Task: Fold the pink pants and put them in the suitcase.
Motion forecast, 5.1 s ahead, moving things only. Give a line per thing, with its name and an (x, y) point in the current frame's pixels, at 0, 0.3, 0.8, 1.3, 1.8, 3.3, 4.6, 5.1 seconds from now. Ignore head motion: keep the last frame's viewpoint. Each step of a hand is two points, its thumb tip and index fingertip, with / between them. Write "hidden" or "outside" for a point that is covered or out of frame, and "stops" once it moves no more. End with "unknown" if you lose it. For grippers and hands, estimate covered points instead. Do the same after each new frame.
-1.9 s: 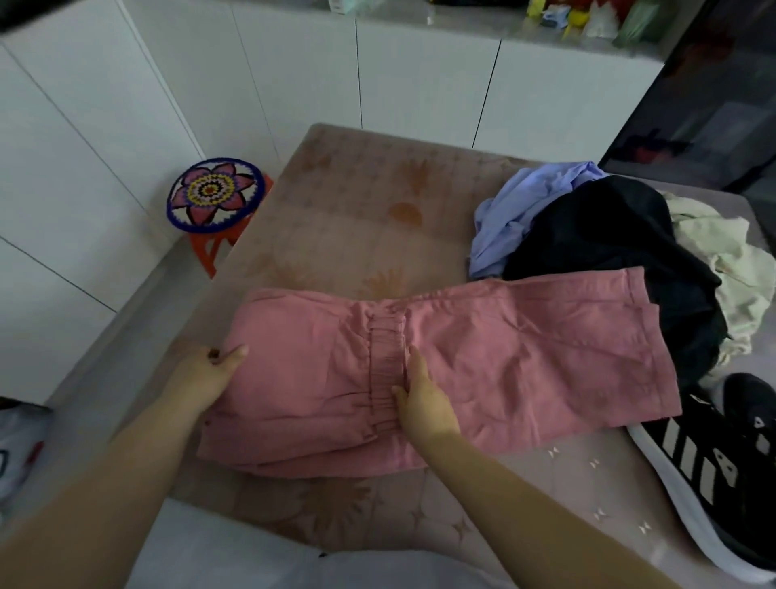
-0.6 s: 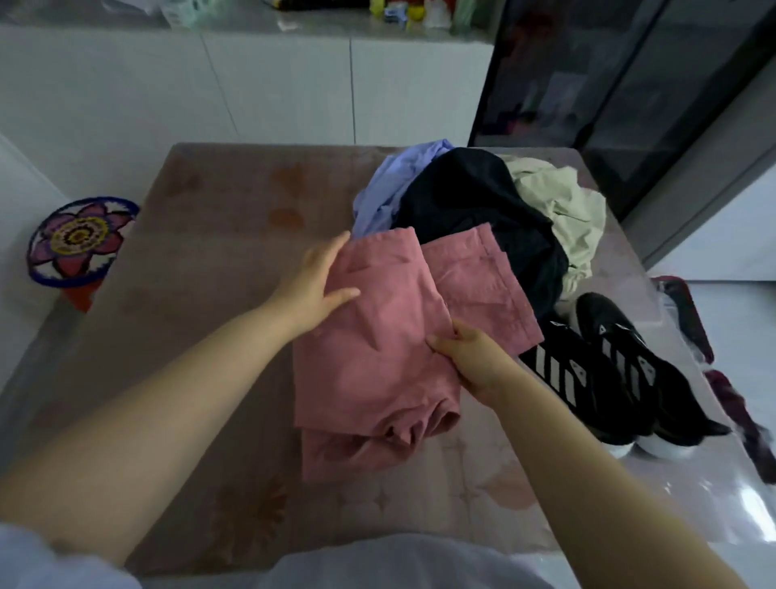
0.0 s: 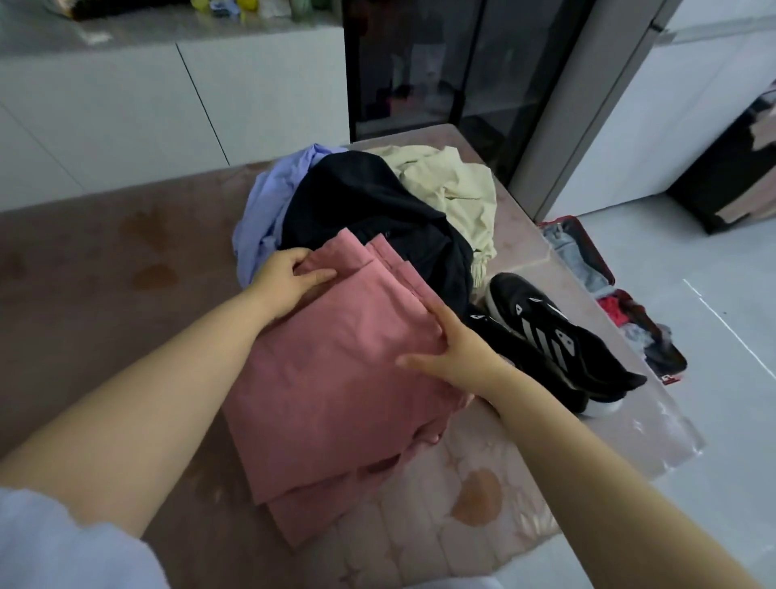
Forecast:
pink pants: (346, 376) (359, 352) (361, 365) (381, 382) (359, 381) (358, 352) (294, 413) (322, 437)
left hand: (337, 270)/(331, 265) (335, 242)/(326, 252) (341, 261)/(321, 246) (397, 324)/(399, 281) (361, 367)/(345, 321) (349, 377)/(327, 332) (258, 394)/(164, 400) (289, 397)/(289, 388)
right hand: (398, 361)/(419, 302) (443, 347)/(449, 298) (427, 358)/(442, 344) (446, 347)/(453, 340) (433, 381)/(408, 323) (410, 311)/(409, 288) (330, 437)/(330, 391) (346, 496)/(351, 441)

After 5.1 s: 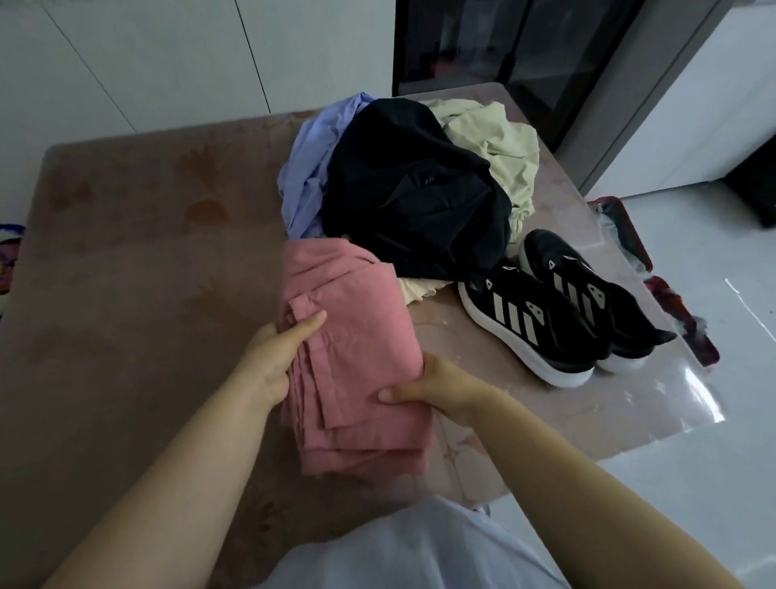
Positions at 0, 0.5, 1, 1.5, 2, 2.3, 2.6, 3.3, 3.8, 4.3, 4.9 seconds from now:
pink pants: (355, 355) (719, 348) outside outside (737, 325) (696, 333) (683, 344) (666, 344) (664, 344) (670, 347) (653, 301)
left hand: (328, 316)/(328, 310) (673, 278)/(657, 268) outside outside/(760, 306) (698, 324)/(693, 311) (659, 330)/(669, 318) (650, 344)/(659, 340) (640, 383)/(635, 355) (643, 374)/(649, 345) (657, 347)/(645, 340) (643, 287)/(633, 279)
right hand: (376, 403)/(380, 365) (737, 375)/(687, 346) outside outside (715, 348)/(714, 347) (681, 347)/(686, 354) (667, 363)/(688, 362) (654, 363)/(662, 345) (647, 343)/(656, 328) (676, 341)/(692, 353) (660, 306)/(659, 308)

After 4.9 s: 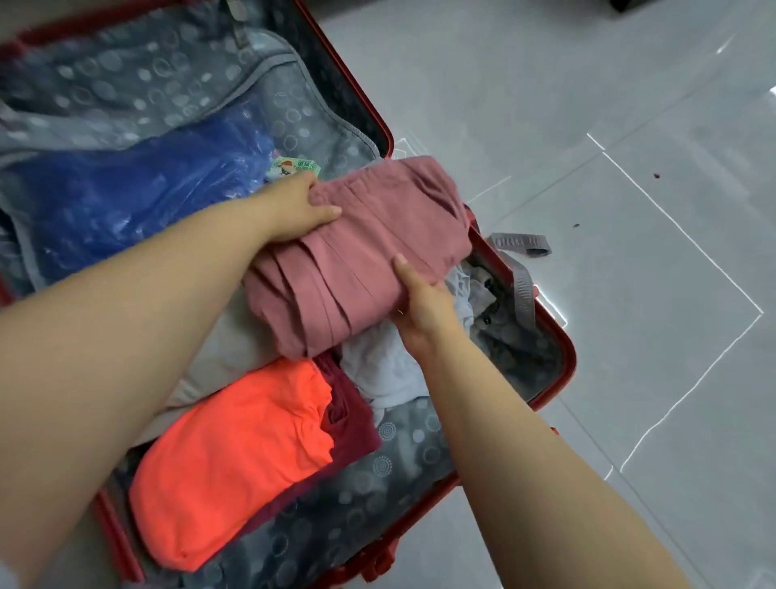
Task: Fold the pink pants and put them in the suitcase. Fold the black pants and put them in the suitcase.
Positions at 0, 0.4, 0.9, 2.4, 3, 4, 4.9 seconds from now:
pink pants: (360, 253) (355, 265) (353, 275) (341, 267) stops
left hand: (337, 210)/(318, 191) (369, 289)/(343, 232) (375, 320)/(340, 250) unknown
right hand: (390, 259)/(405, 256) (370, 267)/(412, 212) (348, 270)/(360, 233) unknown

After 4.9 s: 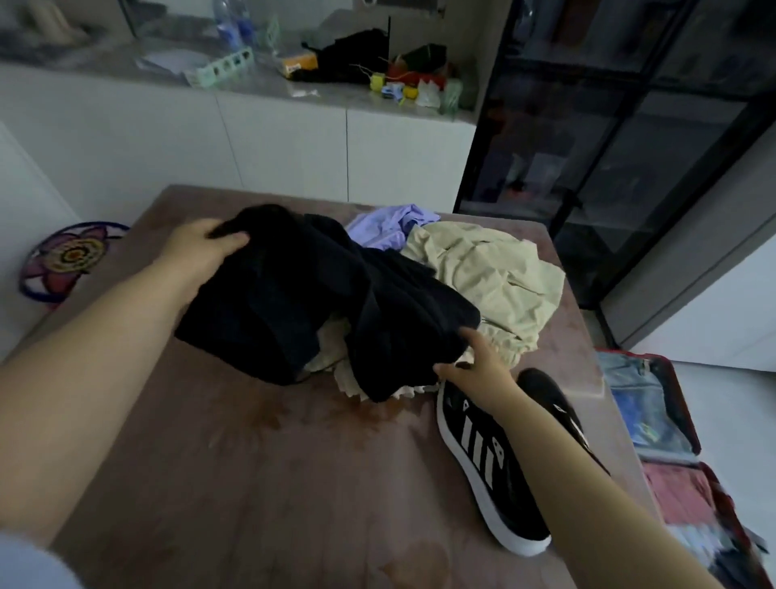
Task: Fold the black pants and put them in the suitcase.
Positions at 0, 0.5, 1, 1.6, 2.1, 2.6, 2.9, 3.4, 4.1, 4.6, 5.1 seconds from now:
black pants: (327, 298) (312, 334) (344, 235) (339, 370) (338, 371) (324, 379) (326, 383) (293, 368) (256, 390) (267, 389) (255, 382)
left hand: (253, 233)/(250, 225) (172, 341)/(177, 298) (115, 242)/(143, 198) (208, 398)/(203, 331) (96, 366)/(105, 334) (134, 375)/(134, 340) (255, 421)/(246, 342) (390, 354)/(389, 325) (321, 353)/(330, 360) (315, 367)/(319, 352) (329, 413)/(354, 384)
right hand: (433, 366)/(458, 327) (414, 363)/(425, 320) (476, 229)/(472, 185) (465, 402)/(472, 353) (519, 292)/(514, 306) (474, 425)/(491, 339) (477, 381)/(462, 344) (447, 308)/(433, 297) (379, 401)/(387, 361) (474, 339)/(449, 317) (388, 373)/(362, 311)

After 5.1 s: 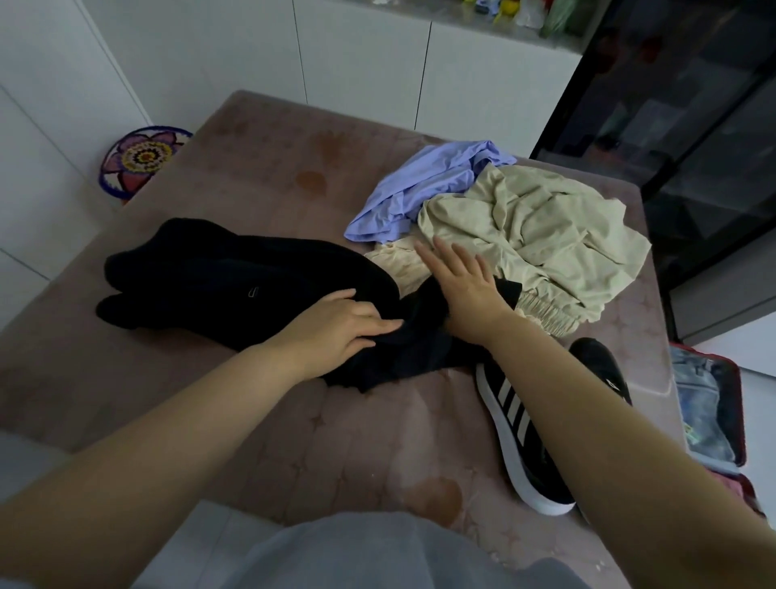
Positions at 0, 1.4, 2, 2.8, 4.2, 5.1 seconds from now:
black pants: (303, 298) (411, 373) (382, 358) (347, 338) (332, 365) (302, 374)
left hand: (372, 339)/(401, 316) (350, 397)/(379, 370) (216, 359)/(212, 296) (99, 262)/(131, 242) (48, 377)/(118, 336) (77, 336)/(54, 334)
right hand: (436, 314)/(420, 245) (676, 489)/(644, 430) (367, 430)/(362, 360) (268, 317)/(277, 304) (301, 439)/(270, 386) (188, 432)/(167, 386)

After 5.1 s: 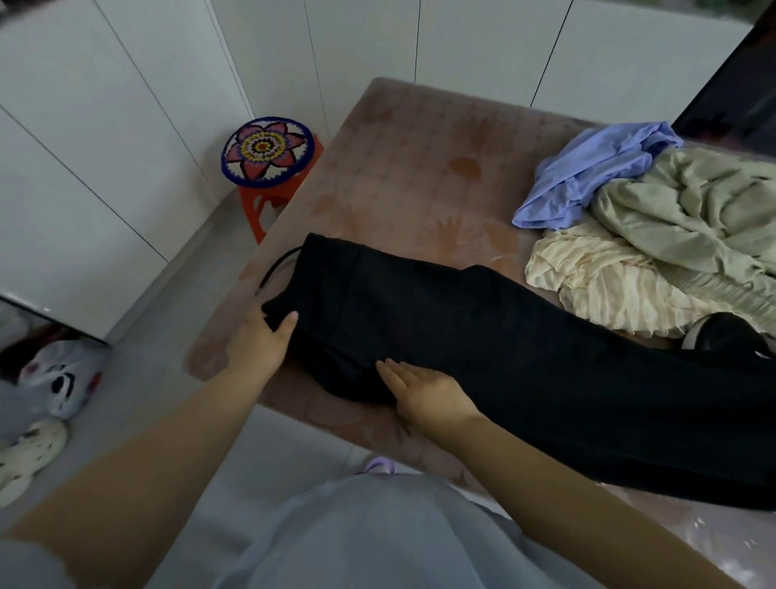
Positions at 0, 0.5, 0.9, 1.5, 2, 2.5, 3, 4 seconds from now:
black pants: (509, 358) (561, 377) (641, 402) (639, 406) (471, 345) (509, 353) (495, 345) (572, 369)
left hand: (295, 311)/(264, 308) (386, 292)/(373, 221) (529, 383)/(533, 323) (473, 336)/(452, 311) (347, 298)/(319, 273) (442, 337)/(434, 276) (413, 379)/(380, 309) (499, 330)/(468, 326)
right hand: (401, 407)/(380, 362) (429, 313)/(421, 303) (553, 390)/(576, 355) (570, 399)/(606, 365) (456, 395)/(463, 350) (430, 291)/(459, 282) (405, 284)/(438, 280) (642, 364)/(670, 364)

